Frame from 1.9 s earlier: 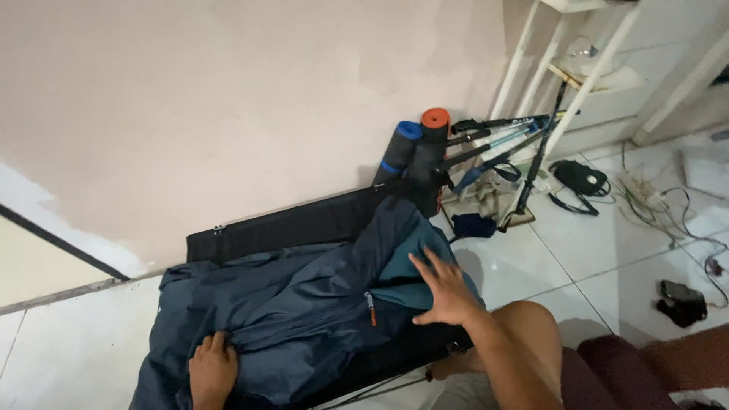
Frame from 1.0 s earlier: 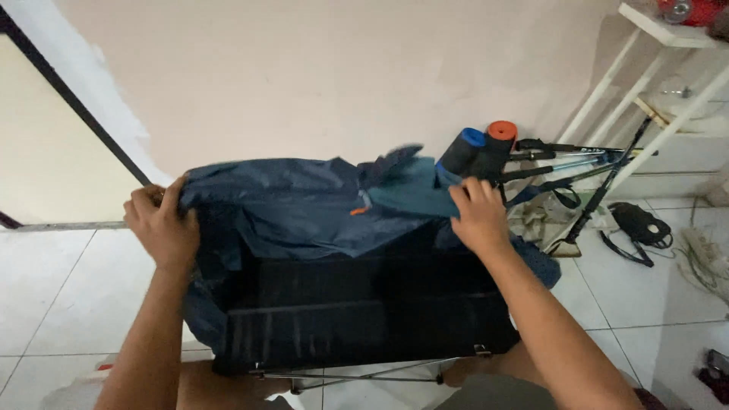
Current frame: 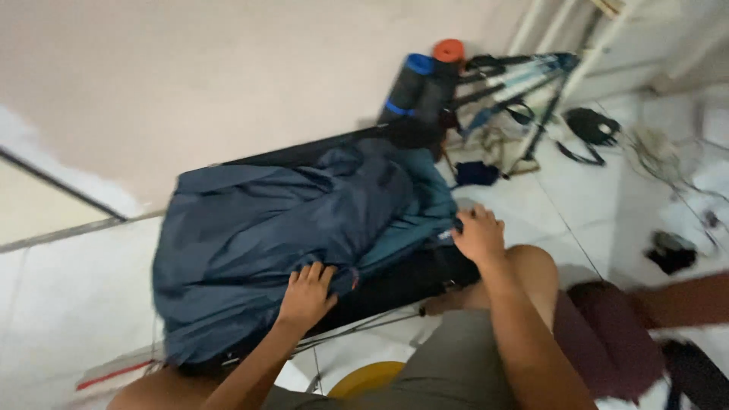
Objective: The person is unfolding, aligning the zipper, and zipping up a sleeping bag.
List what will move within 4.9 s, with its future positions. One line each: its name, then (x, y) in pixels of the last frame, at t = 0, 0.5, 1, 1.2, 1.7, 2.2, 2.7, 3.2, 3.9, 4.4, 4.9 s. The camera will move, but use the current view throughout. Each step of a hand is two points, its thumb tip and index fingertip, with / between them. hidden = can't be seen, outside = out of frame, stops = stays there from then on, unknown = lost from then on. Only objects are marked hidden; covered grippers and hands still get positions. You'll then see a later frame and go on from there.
navy jacket-like sleeping bag with teal lining: (302, 239) (294, 240) (296, 238) (302, 237) (299, 235) (299, 240) (304, 234) (316, 232) (316, 235) (316, 235) (312, 240)
left hand: (333, 298)/(331, 273) (351, 283)/(352, 269) (343, 286)/(341, 265) (345, 292)/(341, 270) (307, 265)/(310, 259) (351, 291)/(354, 252) (430, 250)/(423, 245) (426, 244)/(416, 241) (425, 229)/(415, 227) (421, 237)/(405, 234) (420, 243)/(409, 237)
right hand: (453, 231)/(458, 220) (359, 291)/(366, 275) (353, 279)/(349, 274) (354, 273)/(356, 271) (442, 211)/(443, 211) (435, 222)/(440, 221) (450, 227)/(445, 228) (430, 220)/(429, 217) (431, 223)/(425, 223) (424, 229)/(427, 220) (421, 236)/(420, 226)

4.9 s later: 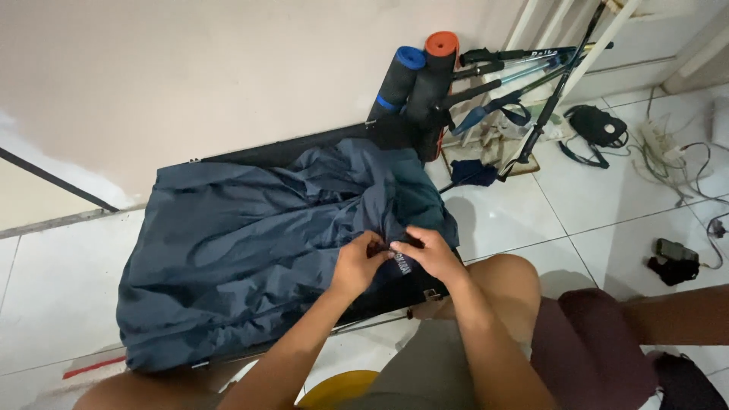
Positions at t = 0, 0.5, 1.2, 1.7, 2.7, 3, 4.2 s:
navy jacket-like sleeping bag with teal lining: (279, 248) (275, 244) (277, 223) (280, 227) (280, 228) (280, 228) (296, 238)
left hand: (392, 254)/(382, 247) (376, 257)/(368, 244) (374, 262)/(368, 255) (375, 261)/(370, 255) (372, 256)/(377, 254) (379, 258)/(378, 255) (331, 296)/(331, 265)
right hand: (394, 246)/(395, 235) (382, 238)/(388, 229) (379, 247)/(397, 245) (375, 254)/(408, 243) (381, 249)/(405, 246) (380, 248)/(408, 244) (441, 239)/(447, 243)

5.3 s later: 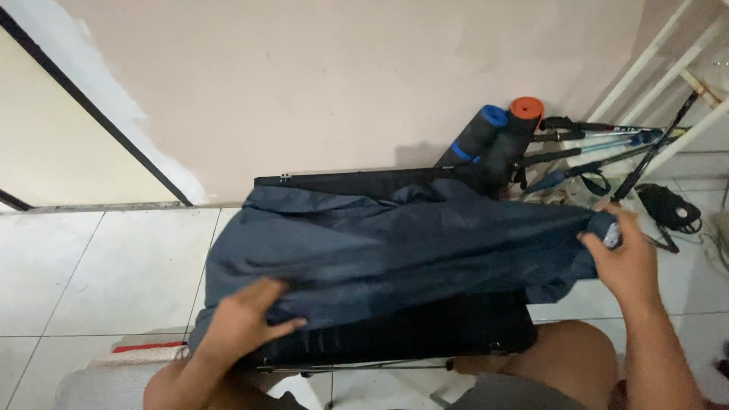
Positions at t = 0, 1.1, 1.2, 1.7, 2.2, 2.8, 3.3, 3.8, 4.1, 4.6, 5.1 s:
navy jacket-like sleeping bag with teal lining: (382, 253) (380, 256) (377, 259) (377, 262) (376, 262) (373, 258) (403, 268) (402, 264) (383, 170) (370, 260) (403, 293)
left hand: (303, 322)/(284, 295) (226, 313)/(236, 287) (237, 308)/(243, 286) (241, 325)/(247, 306) (252, 323)/(256, 316) (201, 309)/(203, 296) (235, 350)/(244, 324) (194, 249)/(192, 224) (112, 204)/(90, 177) (151, 351)/(173, 332) (180, 396)/(176, 400)
right hand: (581, 237)/(594, 209) (589, 277)/(568, 247) (575, 276)/(554, 249) (523, 296)/(521, 267) (534, 293)/(530, 264) (550, 290)/(541, 265) (651, 293)/(646, 267) (615, 269)/(605, 259) (656, 203)/(657, 157) (559, 329)/(552, 306) (649, 380)/(640, 365)

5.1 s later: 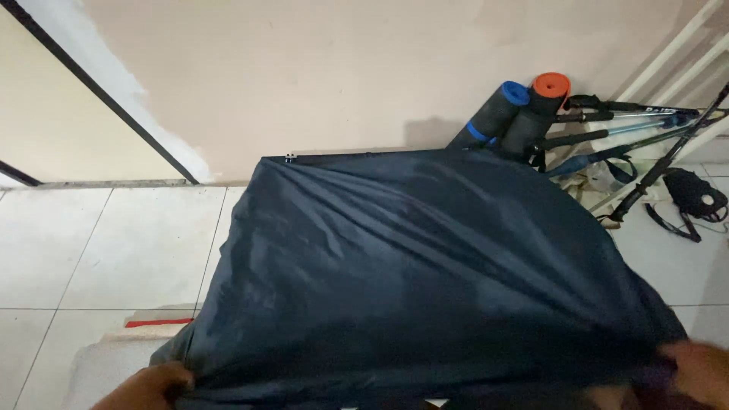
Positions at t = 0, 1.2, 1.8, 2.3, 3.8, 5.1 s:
navy jacket-like sleeping bag with teal lining: (410, 285) (385, 281) (393, 317) (394, 243) (377, 228) (367, 233)
left hand: (185, 381)/(181, 383) (265, 238)/(278, 199) (250, 293)/(248, 271) (270, 184)/(244, 158) (220, 282)/(220, 265) (335, 281)/(329, 272)
right hand: (665, 384)/(656, 367) (476, 207)/(465, 171) (530, 263)/(531, 257) (512, 201)/(529, 158) (560, 293)/(544, 266) (568, 165)/(592, 164)

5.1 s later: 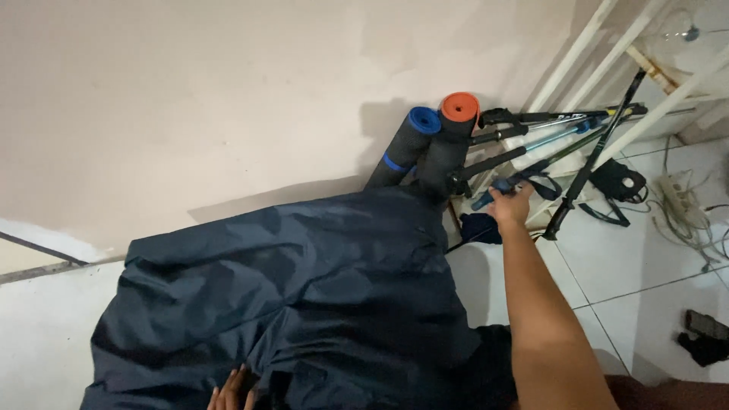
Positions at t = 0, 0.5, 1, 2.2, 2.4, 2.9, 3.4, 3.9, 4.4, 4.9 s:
navy jacket-like sleeping bag with teal lining: (290, 307) (290, 307) (290, 307) (288, 302) (286, 307) (291, 305) (305, 311) (317, 300) (311, 304) (294, 299)
trekking pole with blue grip: (544, 164) (544, 144) (541, 145) (534, 153) stops
left hand: (251, 381)/(244, 369) (247, 380)/(242, 369) (248, 374)/(241, 368) outside/(235, 392) outside outside outside outside outside outside
right hand: (493, 188)/(517, 182) (489, 171)/(506, 157) (491, 173)/(513, 157) (442, 384)/(414, 343) (474, 356)/(463, 321) (504, 333)/(493, 314) (493, 344)/(480, 317) (514, 305)/(512, 285) (420, 380)/(413, 341) (417, 343)/(417, 333)

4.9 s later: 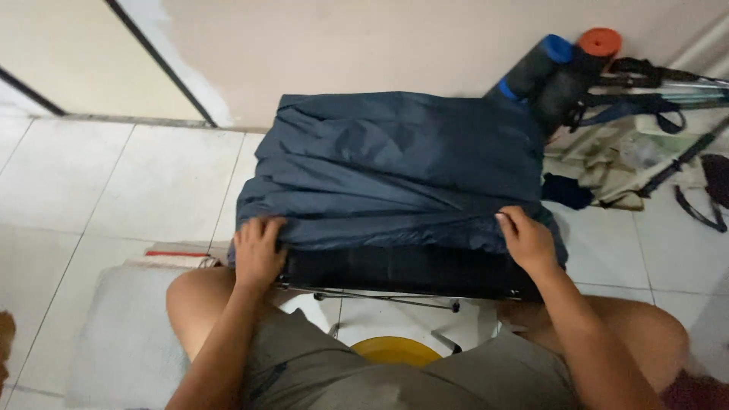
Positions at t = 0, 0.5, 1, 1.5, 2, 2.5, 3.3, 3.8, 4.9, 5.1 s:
navy jacket-like sleeping bag with teal lining: (393, 177) (388, 174) (389, 172) (386, 180) (399, 175) (409, 211) (417, 183) (403, 205) stops
left hand: (283, 250)/(282, 224) (297, 233)/(291, 219) (259, 231)/(262, 217) (221, 225)/(232, 207) (192, 215)/(185, 186) (223, 280)/(228, 244) (200, 237)/(212, 230) (212, 279)/(228, 258) (321, 222)/(322, 223) (293, 167)/(305, 114)
right hand: (500, 218)/(500, 215) (501, 226)/(509, 208) (541, 215)/(544, 211) (515, 289)/(519, 259) (613, 233)/(622, 205) (654, 250)/(651, 234) (626, 281)/(612, 250) (612, 290)/(600, 284) (475, 233)/(487, 240) (492, 157)/(494, 119)

